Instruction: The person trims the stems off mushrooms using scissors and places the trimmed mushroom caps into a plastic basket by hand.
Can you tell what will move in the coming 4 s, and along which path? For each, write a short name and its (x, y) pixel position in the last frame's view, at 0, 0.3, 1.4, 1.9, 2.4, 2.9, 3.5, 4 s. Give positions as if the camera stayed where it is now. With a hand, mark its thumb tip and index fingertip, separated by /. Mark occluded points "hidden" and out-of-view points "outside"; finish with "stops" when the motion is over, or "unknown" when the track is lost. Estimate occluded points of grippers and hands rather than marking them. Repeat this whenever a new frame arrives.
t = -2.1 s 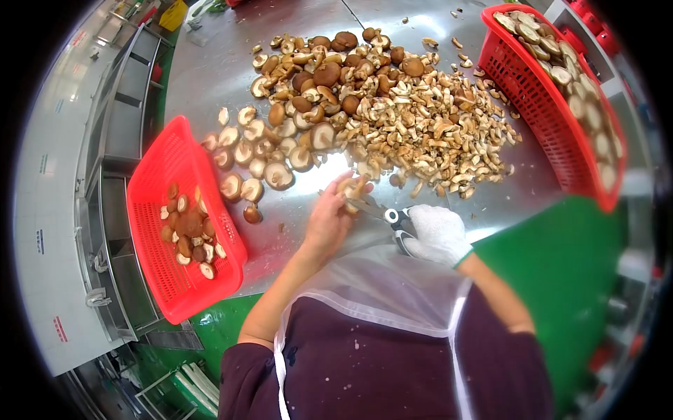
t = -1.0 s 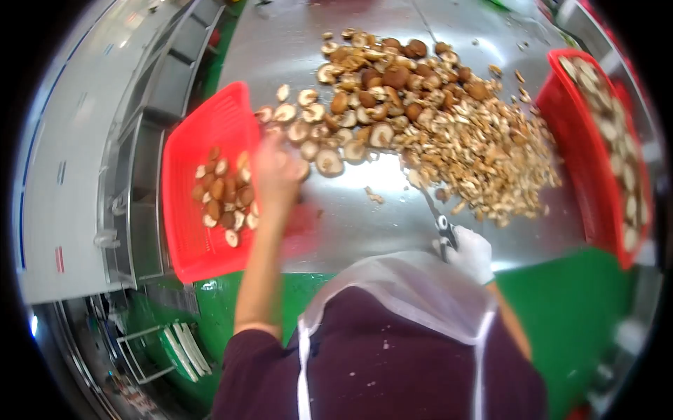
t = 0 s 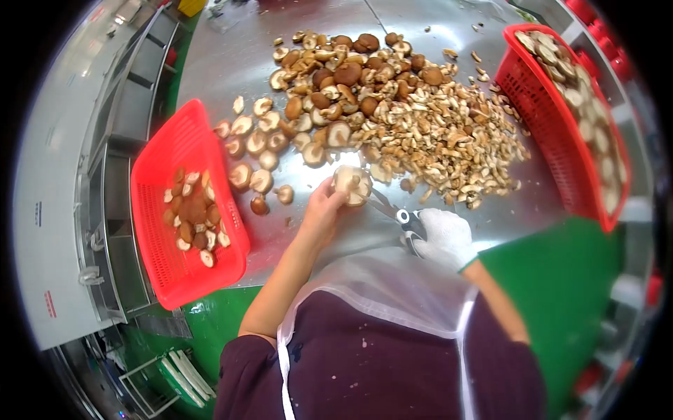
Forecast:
black and white scissors: (403, 216) (407, 221) (412, 223) (412, 221) (413, 221) (438, 210) (423, 204) (413, 215)
large pale mushroom: (352, 186) (374, 197) (385, 201) (386, 205) (387, 207) (277, 185) hidden hidden
small mushroom: (285, 194) (285, 194) (285, 194) (285, 194) (285, 194) (285, 194) (285, 193) (350, 200)
left hand: (346, 192)/(347, 175) (370, 207)/(369, 182) (380, 207)/(389, 194) (383, 212)/(389, 198) (382, 213)/(391, 199) (272, 185)/(277, 173) (290, 198)/(273, 187) (344, 188)/(356, 192)
right hand: (411, 233)/(425, 229) (419, 238)/(432, 234) (421, 240)/(435, 238) (422, 239)/(435, 235) (423, 238)/(435, 237) (430, 228)/(444, 223) (430, 220)/(443, 208) (420, 233)/(431, 221)

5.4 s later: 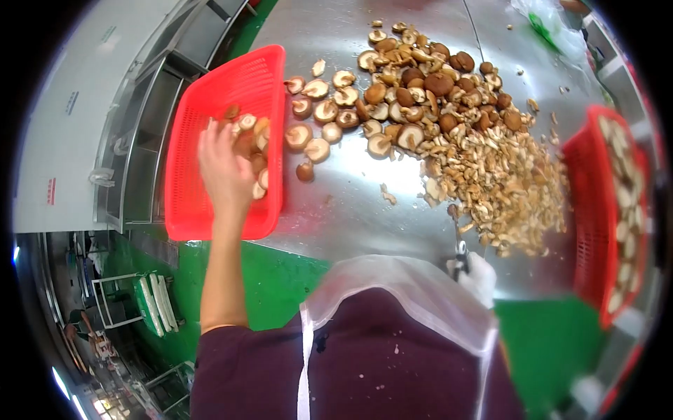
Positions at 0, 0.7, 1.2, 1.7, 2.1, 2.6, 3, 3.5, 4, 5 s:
black and white scissors: (461, 247) (438, 241) (442, 247) (443, 248) (470, 242) (452, 248) (450, 245) (447, 243) (442, 240) (452, 247)
small brown mushroom: (305, 170) (386, 198) (419, 213) (398, 204) hidden hidden hidden hidden hidden hidden
pale round mushroom: (317, 150) (317, 150) (317, 150) (317, 150) (317, 150) (364, 169) (417, 193) (426, 205) (422, 205) hidden
left hand: (239, 155)/(242, 125) (384, 203)/(391, 181) (415, 224)/(424, 197) (393, 211)/(406, 187) (288, 148)/(295, 129) (330, 163)/(329, 158) (411, 188)/(416, 176) (419, 215)/(428, 194) (418, 213)/(427, 196) (358, 123)/(353, 110)
right hand: (449, 262)/(463, 269) (441, 256)/(453, 252) (449, 265)/(460, 261) (441, 263)/(454, 264) (457, 256)/(468, 263) (443, 265)/(456, 265) (445, 265)/(461, 257) (450, 263)/(462, 262) (447, 257)/(458, 261) (447, 267)/(454, 266)

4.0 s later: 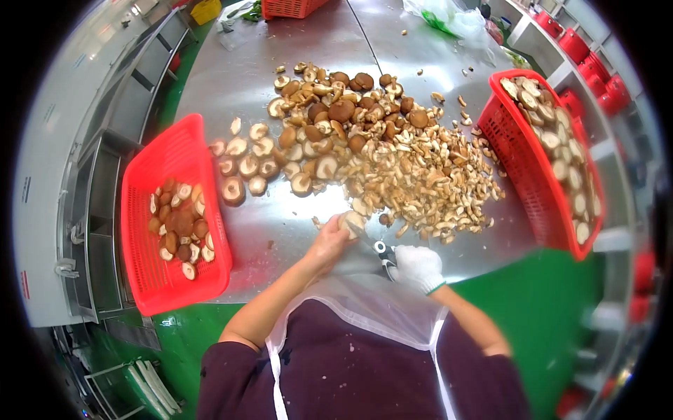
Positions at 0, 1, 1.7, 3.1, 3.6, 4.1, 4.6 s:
black and white scissors: (380, 248) (392, 251) (387, 246) (417, 234) (402, 231) (378, 249) (384, 246)
tan mushroom: (302, 184) (302, 184) (351, 205) (367, 220) (362, 212) (348, 207) (352, 213)
left hand: (349, 232)/(355, 215) (278, 169)/(272, 158) (342, 210)/(354, 193) (225, 182)/(234, 176) (365, 230)/(375, 210) (336, 195)/(347, 186) (334, 204)/(353, 200)
right hand: (389, 261)/(402, 261) (394, 270)/(402, 267) (391, 262)/(404, 254) (408, 252)/(422, 256) (396, 249)/(406, 249) (387, 265)/(396, 265) (392, 263)/(403, 263)

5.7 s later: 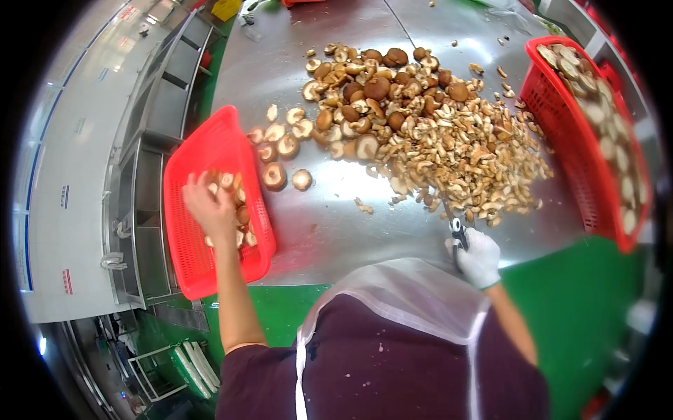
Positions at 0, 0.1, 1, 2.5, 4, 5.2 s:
black and white scissors: (455, 225) (445, 223) (439, 226) (427, 225) (471, 229) (434, 224)
brown-rimmed mushroom: (274, 176) (274, 176) (274, 176) (381, 193) hidden hidden
large brown-rimmed mushroom: (367, 148) (367, 148) (367, 148) (367, 148) (367, 148) (392, 194)
left hand: (220, 189)/(213, 171) (261, 182)/(258, 168) (249, 179)/(232, 160) (381, 203)/(383, 181) (210, 186)/(199, 169) (395, 204)/(394, 187)
right hand: (448, 242)/(459, 242) (440, 241)/(451, 241) (434, 244)/(447, 245) (431, 242)/(446, 236) (459, 246)/(473, 247) (442, 241)/(455, 239)

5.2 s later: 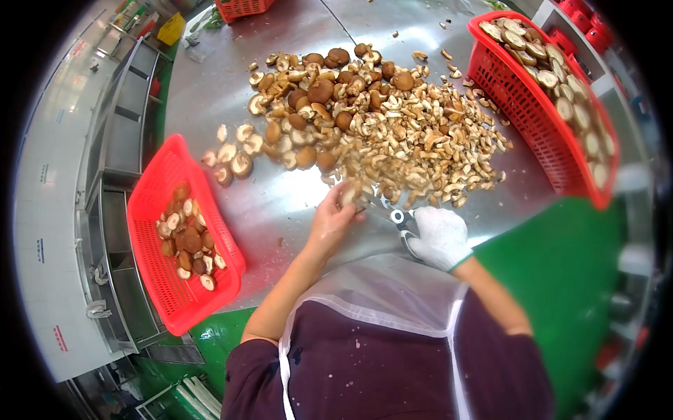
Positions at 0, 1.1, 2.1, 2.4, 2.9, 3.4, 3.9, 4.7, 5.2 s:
black and white scissors: (396, 216) (404, 222) (414, 222) (388, 217) (396, 217) (397, 219) (398, 223) (401, 221) (421, 218)
large brown-rimmed mushroom: (349, 194) (336, 219) hidden hidden hidden hidden hidden hidden hidden
tan-capped mushroom: (306, 157) (306, 157) (301, 161) (331, 185) (354, 196) (360, 197) (357, 198) (367, 211) (315, 214)
left hand: (354, 203)/(350, 187) (335, 226)/(337, 208) (302, 159)/(306, 156) (315, 179)/(331, 172) (353, 200)/(356, 186) (367, 203)/(373, 190) (359, 201)/(361, 187) (362, 210)/(373, 202) (307, 203)/(322, 206)

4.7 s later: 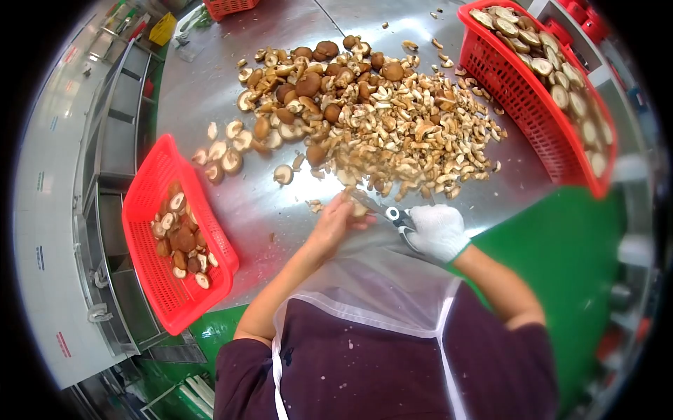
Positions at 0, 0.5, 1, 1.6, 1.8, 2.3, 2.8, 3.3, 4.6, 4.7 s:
black and white scissors: (392, 213) (412, 210) (402, 212) (399, 208) (405, 212) (378, 216) (387, 216) (399, 211) (383, 217) (382, 215)
tan-capped mushroom: (356, 204) (301, 209) (298, 208) hidden hidden hidden hidden hidden hidden hidden
small pale mushroom: (283, 174) (283, 174) (283, 174) (283, 174) (272, 180) (301, 204) (336, 210) (267, 204) hidden hidden
brown-capped mushroom: (316, 154) (316, 154) (316, 154) (316, 154) (316, 154) (316, 154) (316, 154) (316, 154) (327, 186) (337, 190)
left hand: (351, 204)/(362, 194) (294, 198)/(309, 200) (289, 195)/(296, 192) (271, 170)/(273, 159) (280, 173)/(281, 165) (321, 194)/(324, 183) (344, 207)/(348, 188) (278, 208)/(276, 185) (320, 198)/(322, 164) (330, 202)/(333, 167)
right hand: (406, 226)/(419, 225) (401, 224)/(415, 228) (394, 228)/(411, 228) (390, 223)/(411, 226) (395, 227)/(414, 228) (389, 229)/(401, 224) (399, 230)/(413, 224) (395, 228)/(413, 228) (394, 233)/(405, 226) (395, 231)/(406, 225)

